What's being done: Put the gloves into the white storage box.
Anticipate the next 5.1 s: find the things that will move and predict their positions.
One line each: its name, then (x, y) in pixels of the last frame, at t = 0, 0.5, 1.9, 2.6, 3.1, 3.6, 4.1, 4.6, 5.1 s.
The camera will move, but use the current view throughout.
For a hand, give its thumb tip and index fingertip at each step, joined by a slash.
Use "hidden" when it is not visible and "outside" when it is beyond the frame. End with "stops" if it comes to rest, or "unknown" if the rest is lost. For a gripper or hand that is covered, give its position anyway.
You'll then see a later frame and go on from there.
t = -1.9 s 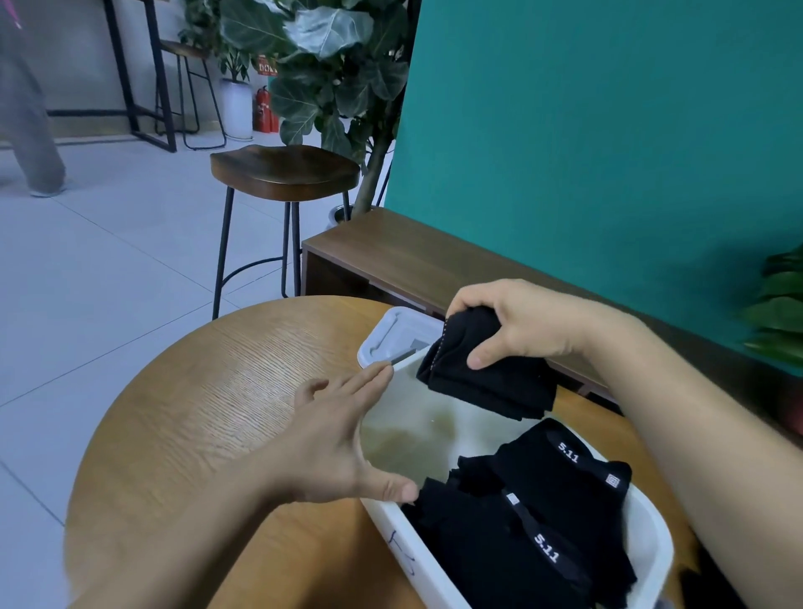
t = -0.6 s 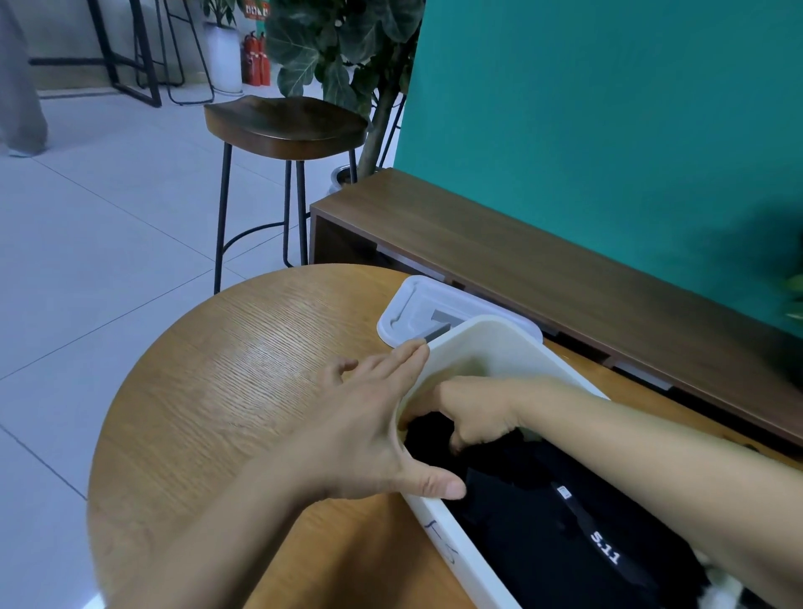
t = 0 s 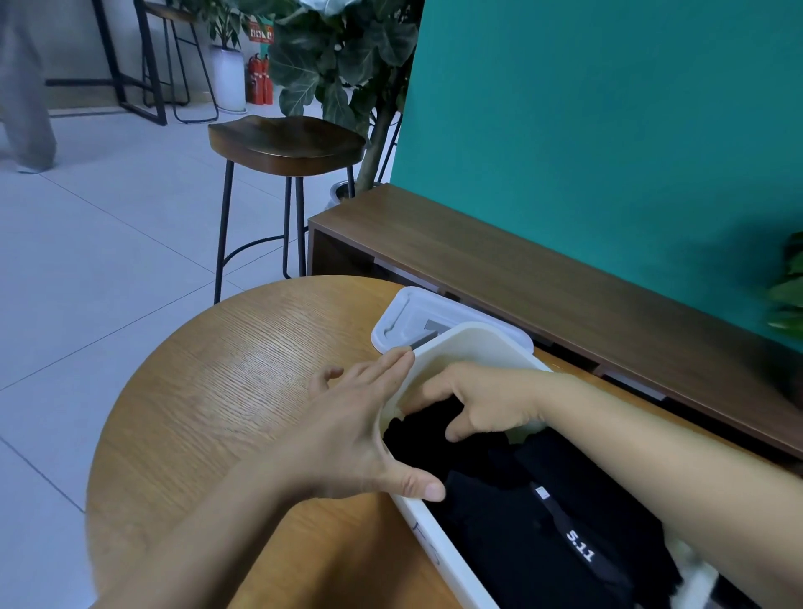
left hand: (447, 497)/(417, 340) (454, 502)/(422, 342) outside/(793, 597) outside outside outside outside outside (533, 463)/(505, 381)
right hand: (446, 434)/(401, 401) (469, 430)/(440, 424) outside outside outside outside outside outside outside

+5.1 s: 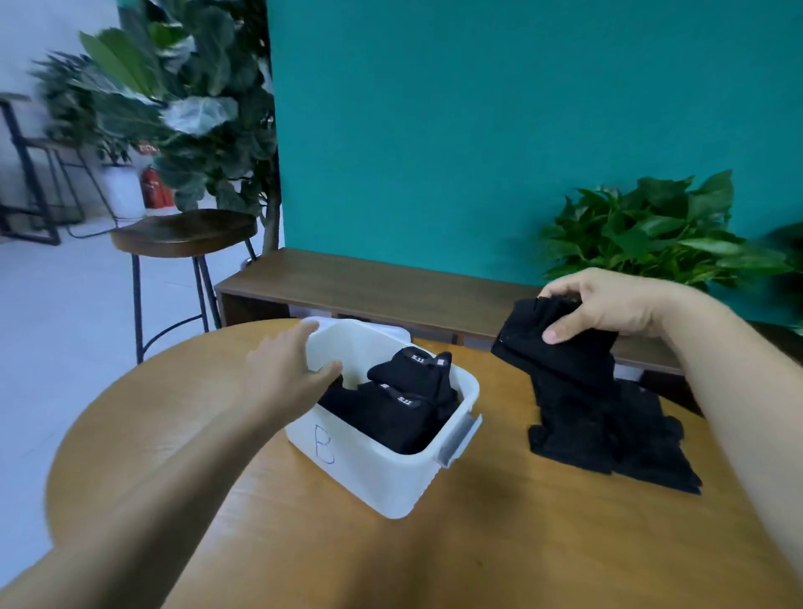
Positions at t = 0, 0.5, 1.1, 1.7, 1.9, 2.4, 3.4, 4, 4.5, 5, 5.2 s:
black folded gloves: (556, 345) (432, 271) (344, 302) (336, 369) (338, 374) (333, 364) (335, 381) (320, 384) stops
left hand: (337, 357)/(321, 323) (345, 381)/(276, 340) (334, 392)/(282, 328) (333, 397)/(283, 327) (337, 394)/(291, 326) (339, 392)/(292, 325) (341, 395)/(296, 326) (342, 390)/(294, 330) (326, 385)/(323, 330) (324, 411)/(289, 359) (332, 398)/(275, 352)
right hand: (539, 339)/(532, 323) (432, 273)/(427, 260) (349, 314)/(336, 302) (342, 385)/(322, 374) (345, 390)/(320, 373) (347, 371)/(318, 356) (356, 392)/(323, 380) (366, 367)/(337, 356) (432, 380)/(448, 339) (407, 388)/(459, 359) (411, 367)/(450, 338)

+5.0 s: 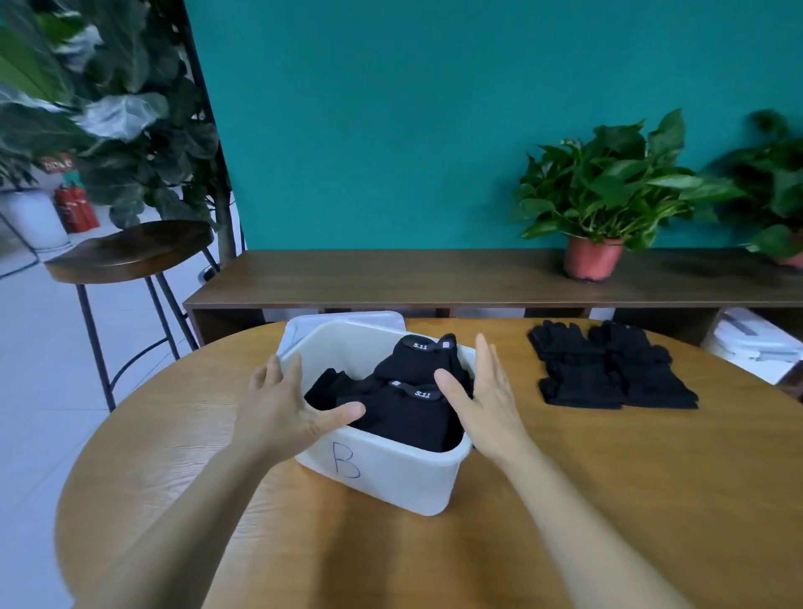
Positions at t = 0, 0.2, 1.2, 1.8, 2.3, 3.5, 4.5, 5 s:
black folded gloves: (582, 383) (582, 383) (582, 383) (585, 375) (580, 385) (544, 495) (427, 541) (409, 545)
black folded gloves: (655, 383) (655, 383) (655, 383) (650, 381) (645, 387) (654, 484) (645, 495) (645, 495)
left hand: (363, 408)/(303, 363) (369, 393)/(287, 359) (616, 398)/(552, 343) (588, 387)/(575, 362) (598, 390)/(586, 367) (549, 499)/(542, 454) (422, 564)/(422, 501) (392, 530)/(388, 512)
right hand: (438, 368)/(479, 330) (435, 347)/(463, 312) (613, 382)/(621, 350) (600, 381)/(601, 357) (602, 380)/(616, 367) (585, 474)/(606, 440) (429, 546)/(431, 497) (421, 543)/(433, 467)

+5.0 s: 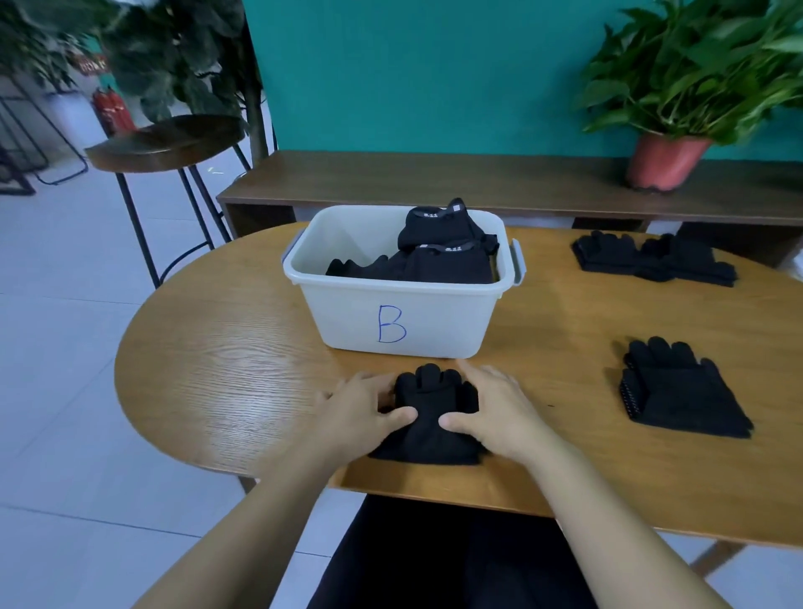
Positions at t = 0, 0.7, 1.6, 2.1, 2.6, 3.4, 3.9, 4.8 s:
black folded gloves: (428, 417) (426, 418) (420, 314) (364, 171) (358, 199) (363, 235) (363, 246) (366, 243)
left hand: (412, 402)/(410, 389) (415, 410)/(415, 402) (400, 283)/(405, 280) (356, 152)/(358, 158) (352, 181)/(349, 182) (359, 217)/(344, 233) (359, 224)/(347, 226) (355, 239)/(361, 221)
right hand: (439, 415)/(457, 353) (440, 422)/(443, 401) (443, 305)/(446, 292) (384, 177)/(387, 166) (375, 203)/(375, 193) (377, 239)/(383, 240) (388, 243)/(399, 241) (393, 238)/(382, 227)

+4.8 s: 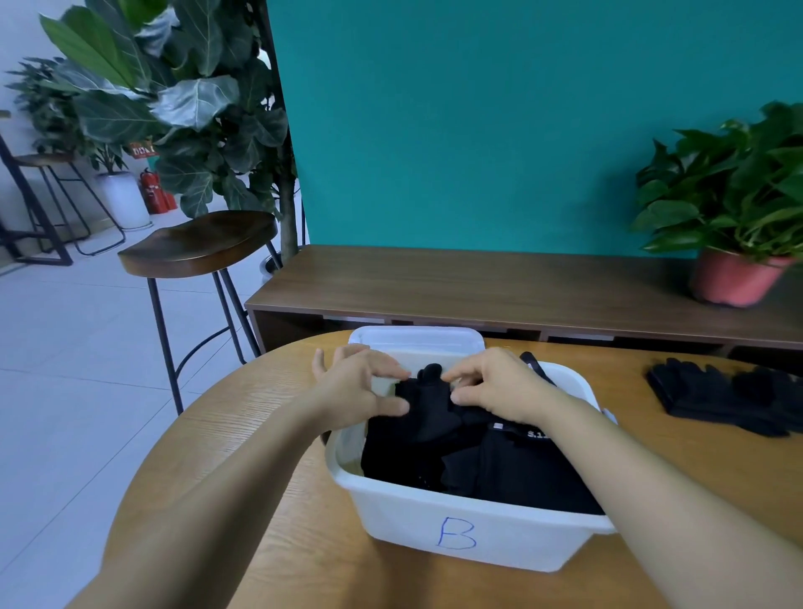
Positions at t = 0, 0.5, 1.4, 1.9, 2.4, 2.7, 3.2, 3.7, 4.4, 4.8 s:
black folded gloves: hidden outside outside outside outside outside outside outside outside (521, 370)
left hand: (409, 401)/(415, 374) (524, 376)/(528, 363) outside outside outside outside/(563, 591) outside outside outside/(708, 559) (503, 333)/(497, 321)
right hand: (454, 397)/(438, 379) (587, 393)/(579, 380) outside outside outside/(675, 587) outside/(650, 589) outside outside outside (534, 354)/(545, 321)

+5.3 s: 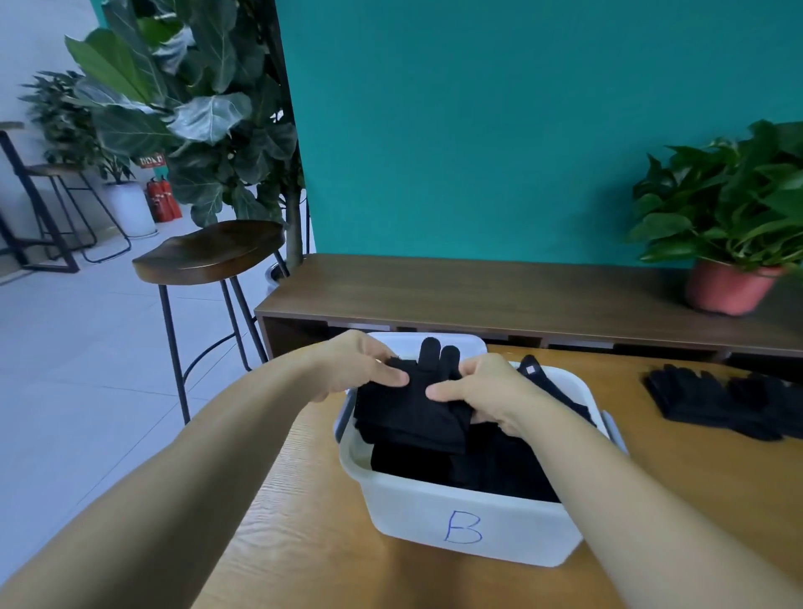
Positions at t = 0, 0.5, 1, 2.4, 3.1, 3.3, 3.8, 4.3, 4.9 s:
black folded gloves: (414, 404) (411, 437) (416, 435) (416, 425) stops
black folded gloves: (694, 396) (694, 396) (694, 396) (694, 396) (694, 396) (694, 396) (692, 394) (675, 397) (692, 477)
black folded gloves: (772, 404) (772, 404) (772, 404) (772, 404) (772, 404) (772, 404) (770, 409) (761, 419) (795, 498)
left hand: (409, 383)/(406, 374) (398, 415)/(392, 408) (400, 428)/(410, 403) (441, 396)/(452, 362) (735, 449)/(705, 384) (780, 454)/(756, 400) (753, 422)/(739, 389) (730, 406)/(713, 383) (770, 511)/(741, 466)
right hand: (427, 395)/(437, 388) (425, 436)/(453, 424) (432, 449)/(458, 434) (475, 431)/(463, 392) (775, 456)/(771, 402) outside (774, 418)/(774, 391) (749, 400)/(744, 390) (799, 507)/(790, 479)

